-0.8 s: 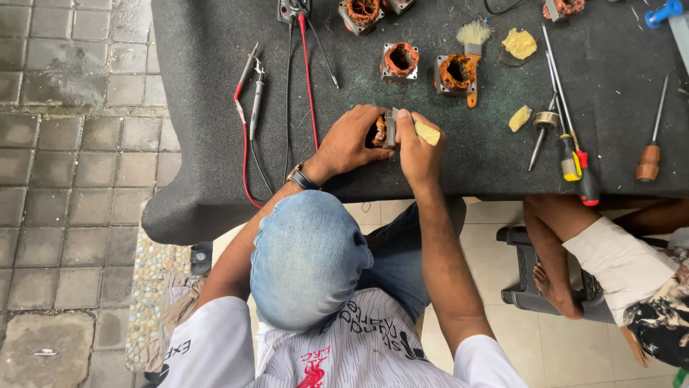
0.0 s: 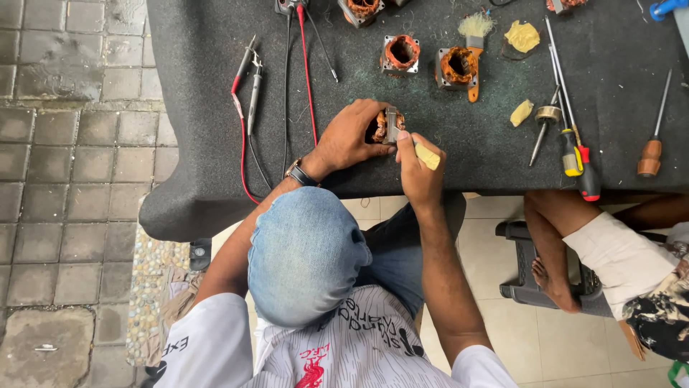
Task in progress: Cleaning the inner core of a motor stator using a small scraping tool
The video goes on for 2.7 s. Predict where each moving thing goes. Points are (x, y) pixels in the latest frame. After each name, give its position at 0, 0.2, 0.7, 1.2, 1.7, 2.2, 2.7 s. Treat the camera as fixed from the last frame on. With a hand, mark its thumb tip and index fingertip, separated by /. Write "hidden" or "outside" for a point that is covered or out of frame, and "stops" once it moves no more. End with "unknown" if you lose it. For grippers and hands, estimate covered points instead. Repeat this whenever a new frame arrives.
small scraping tool with yellow handle: (423, 152) (425, 128) (423, 137) (422, 144) (422, 143) (422, 150) (422, 150)
right hand: (404, 131)/(400, 161) (405, 109)/(400, 138) (402, 116)/(398, 147) (401, 124)/(397, 154) stops

